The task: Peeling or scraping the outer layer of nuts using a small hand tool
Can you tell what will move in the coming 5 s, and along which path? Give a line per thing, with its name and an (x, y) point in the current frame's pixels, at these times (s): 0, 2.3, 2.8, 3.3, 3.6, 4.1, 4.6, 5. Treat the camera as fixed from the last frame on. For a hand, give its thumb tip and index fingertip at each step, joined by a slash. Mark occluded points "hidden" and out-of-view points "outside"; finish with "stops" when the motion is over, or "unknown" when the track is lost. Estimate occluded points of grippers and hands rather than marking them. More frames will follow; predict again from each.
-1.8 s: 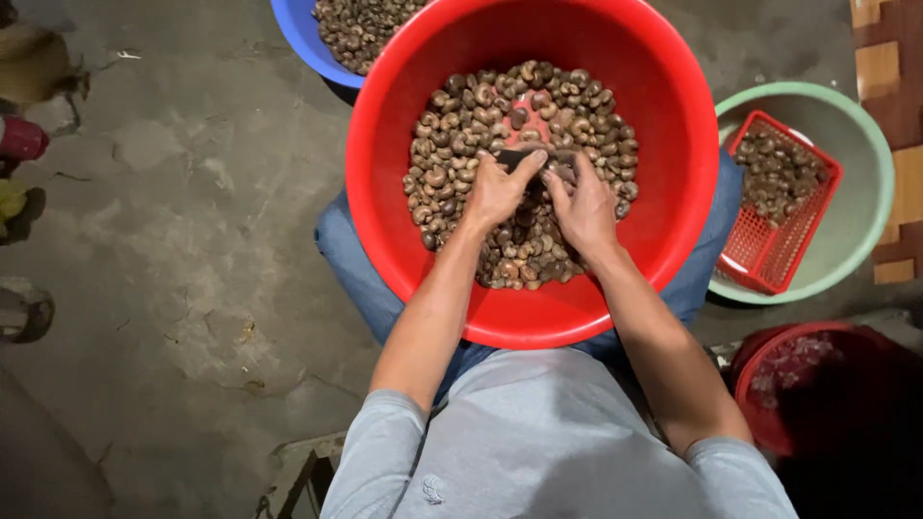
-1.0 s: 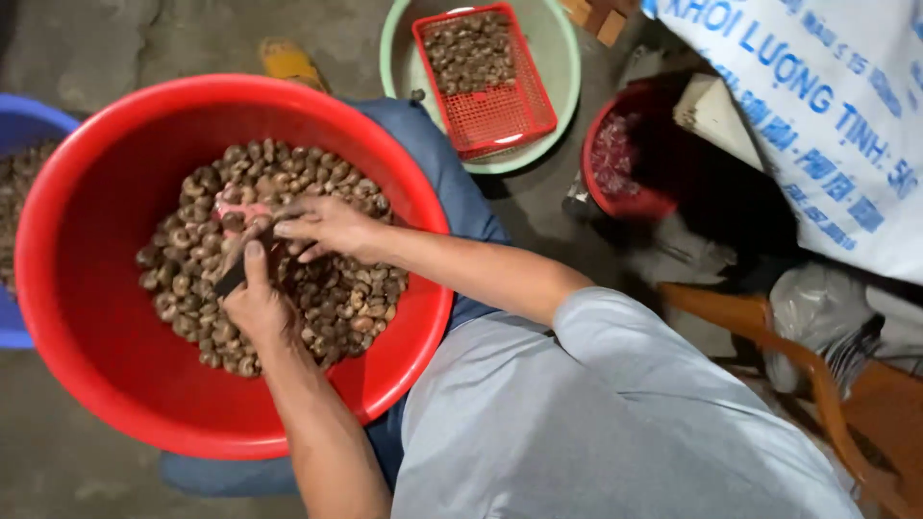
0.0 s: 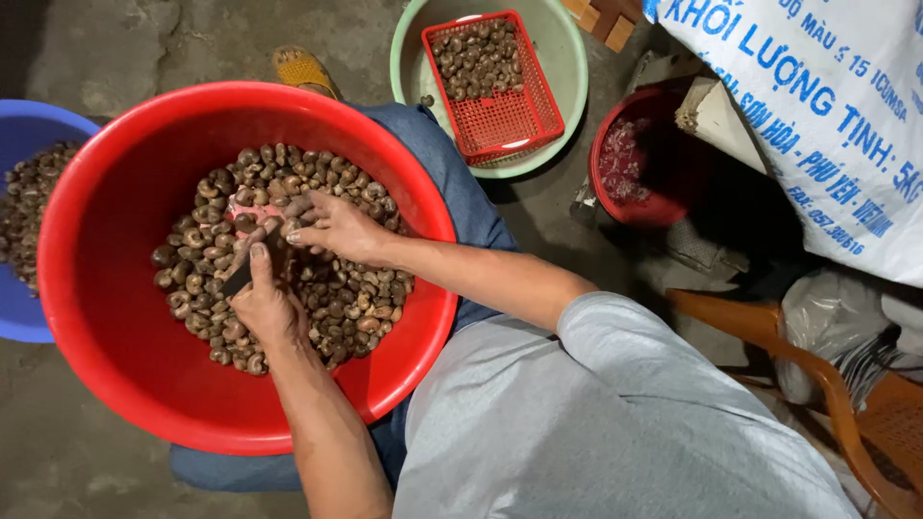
small black scraping blade: (242, 274) (231, 286) (237, 282) (227, 285) (221, 285) (224, 286) (226, 286) (231, 279)
few brown cashew nuts: hidden hidden hidden hidden hidden hidden (292, 263) (280, 240)
left hand: (262, 260)/(262, 249) (249, 259)/(255, 247) (255, 255)/(268, 247) (242, 259)/(247, 247) (228, 260)/(241, 243) (231, 262)/(245, 244) (234, 260)/(245, 257) (226, 246)/(267, 264)

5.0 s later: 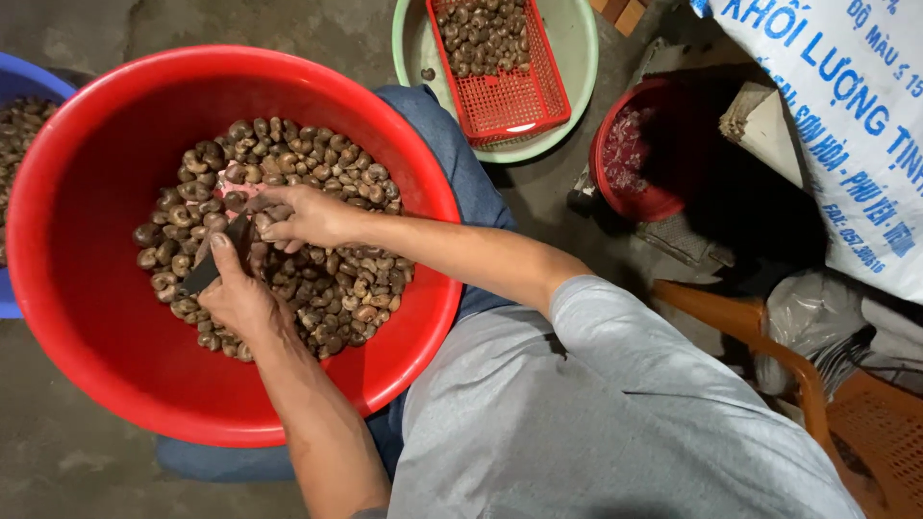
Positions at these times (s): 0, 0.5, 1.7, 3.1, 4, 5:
few brown cashew nuts: (264, 221) (267, 211) (259, 205) (267, 191) hidden hidden
left hand: (206, 229)/(251, 248) (228, 218)/(243, 226) (226, 232)/(232, 215) (213, 235)/(228, 217) (207, 274)/(222, 267) (223, 230)/(219, 222)
right hand: (266, 233)/(261, 192) (258, 226)/(247, 190) (266, 222)/(247, 195) (264, 210)/(262, 191) (309, 207)/(274, 196) (274, 213)/(273, 202)

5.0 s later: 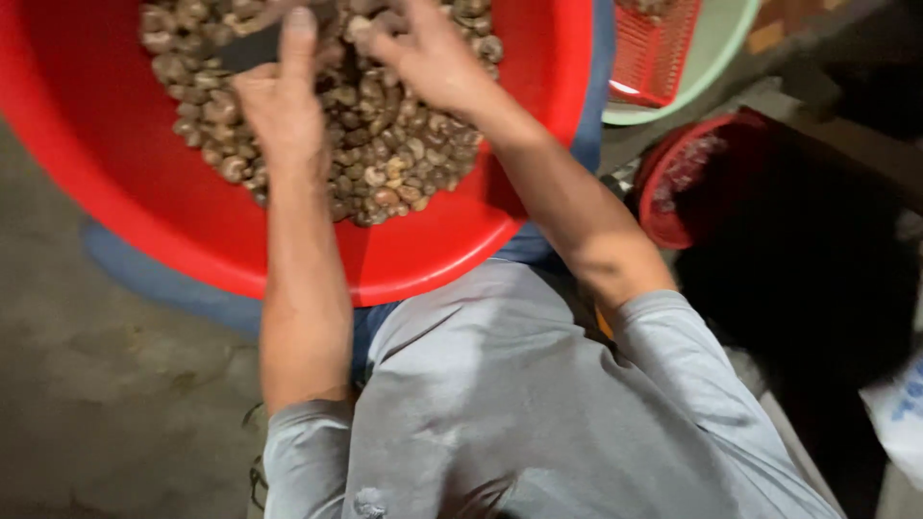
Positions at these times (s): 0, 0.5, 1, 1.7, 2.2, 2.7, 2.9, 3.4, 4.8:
small black scraping blade: (263, 46) (278, 47) (296, 47) (298, 35) (277, 42) (285, 45) (293, 46) (274, 55) (268, 54)
few brown cashew nuts: (361, 26) (356, 9) (360, 17) (363, 14) (359, 11) (354, 28) (368, 33) outside hidden
left hand: (302, 22)/(293, 4) (321, 23)/(333, 22) (334, 27)/(339, 6) (335, 17)/outside (314, 21)/(326, 1) (323, 27)/(339, 39) (331, 30)/(344, 50) (304, 18)/(354, 48) (312, 32)/(334, 43)
right hand: (359, 35)/(363, 20) (354, 22)/outside (354, 30)/outside (356, 34)/(360, 1) (355, 27)/(346, 6) (346, 45)/(348, 11) (351, 46)/(354, 18) outside (343, 32)/(344, 8)

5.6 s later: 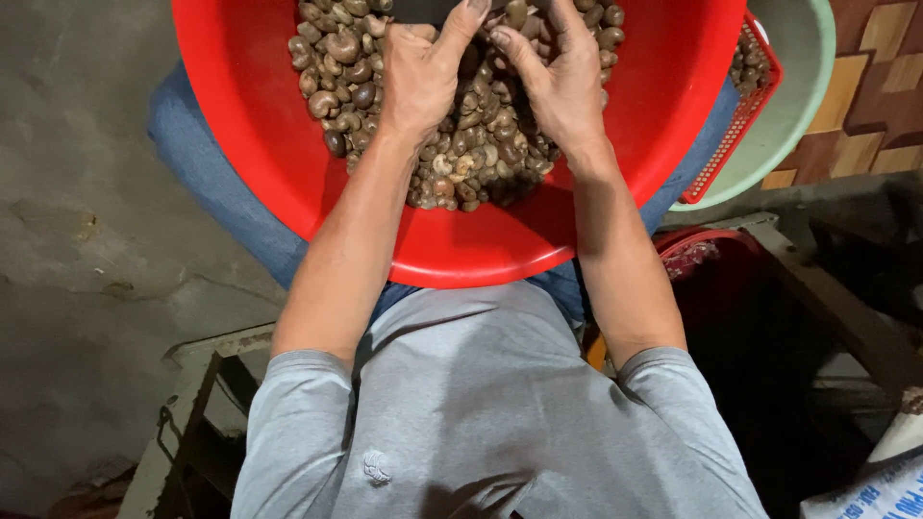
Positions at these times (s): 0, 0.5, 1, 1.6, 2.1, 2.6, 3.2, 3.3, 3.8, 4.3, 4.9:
small black scraping blade: (424, 10) (437, 11) (429, 10) (422, 8) (413, 15) (421, 18) (430, 22) (429, 22) (436, 23) (436, 25) hidden
few brown cashew nuts: (516, 17) (519, 5) (516, 10) (823, 87) hidden hidden hidden hidden hidden hidden hidden
few brown cashew nuts: hidden hidden hidden hidden hidden hidden (504, 27) (505, 26) (512, 25) (521, 27) (801, 116)
left hand: (478, 3)/(429, 66) (491, 8)/(454, 74) (477, 1)/(448, 59) outside/(481, 1) outside/(434, 56) (474, 3)/(477, 16) (483, 7)/(442, 69) (484, 8)/(444, 71) (492, 15)/(490, 49) (492, 20)/(462, 75) (489, 12)/(491, 19)
right hand: (498, 30)/(518, 19) (527, 8)/(523, 2) (516, 16)/(514, 4) (796, 72)/(817, 62) (550, 72)/(558, 47) (488, 60)/(498, 48) (498, 36)/(511, 28) (499, 36)/(508, 28) (504, 29)/(516, 38) (509, 30)/(520, 39) (820, 110)/(861, 89)

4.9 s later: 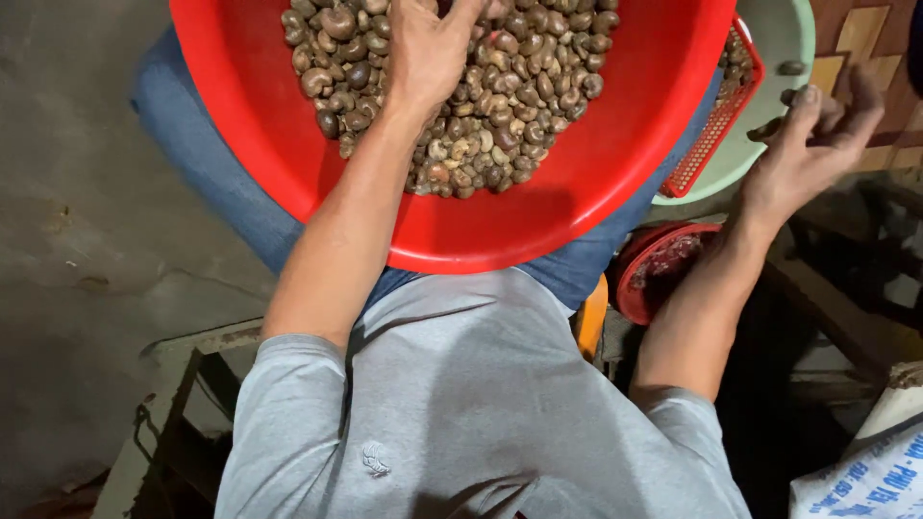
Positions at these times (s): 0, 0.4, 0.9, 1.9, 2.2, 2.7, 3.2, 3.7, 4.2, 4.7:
left hand: outside outside/(469, 13) outside/(486, 7) outside/(476, 18) outside/(472, 14) outside/(452, 35) outside/(440, 39) outside/(446, 41) outside/(472, 5) outside
right hand: (810, 89)/(850, 66) (520, 44)/(522, 6) (500, 39)/(504, 16) outside/(496, 1) outside (496, 1)/outside outside outside outside outside/(572, 14)

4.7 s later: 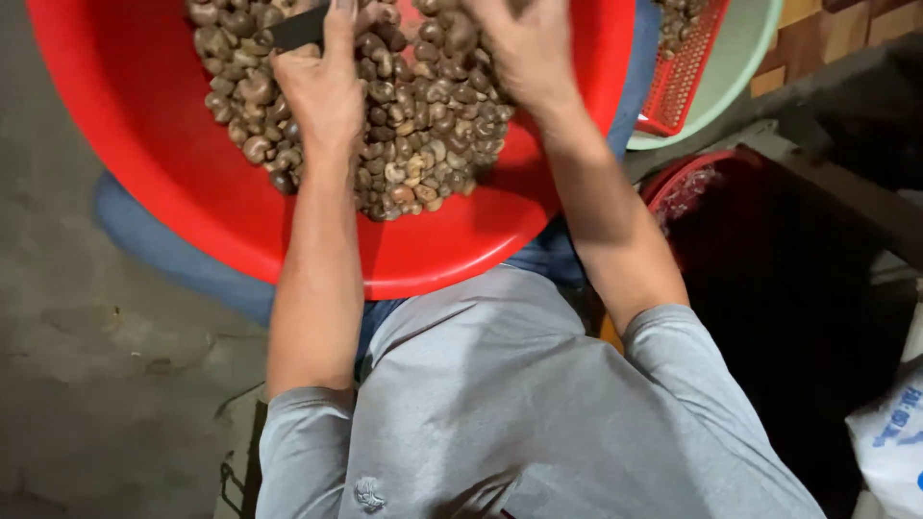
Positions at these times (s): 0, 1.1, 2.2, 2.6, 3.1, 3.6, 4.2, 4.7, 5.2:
small black scraping blade: (303, 29) (298, 16) (306, 35) (297, 36) (308, 33) (310, 41) (331, 43) (295, 34) (285, 58)
few brown cashew nuts: hidden hidden outside outside outside outside outside (548, 10) (717, 24)
left hand: (340, 3)/outside outside outside (346, 5)/(350, 9) (348, 24)/(348, 24) (350, 17)/(354, 16) (368, 20)/outside (331, 15)/outside (306, 12)/(318, 15)
right hand: outside/(460, 14) (394, 44)/outside (376, 8)/outside (370, 20)/outside (373, 19)/outside (390, 3)/(404, 0) outside outside/(531, 22) (742, 4)/outside

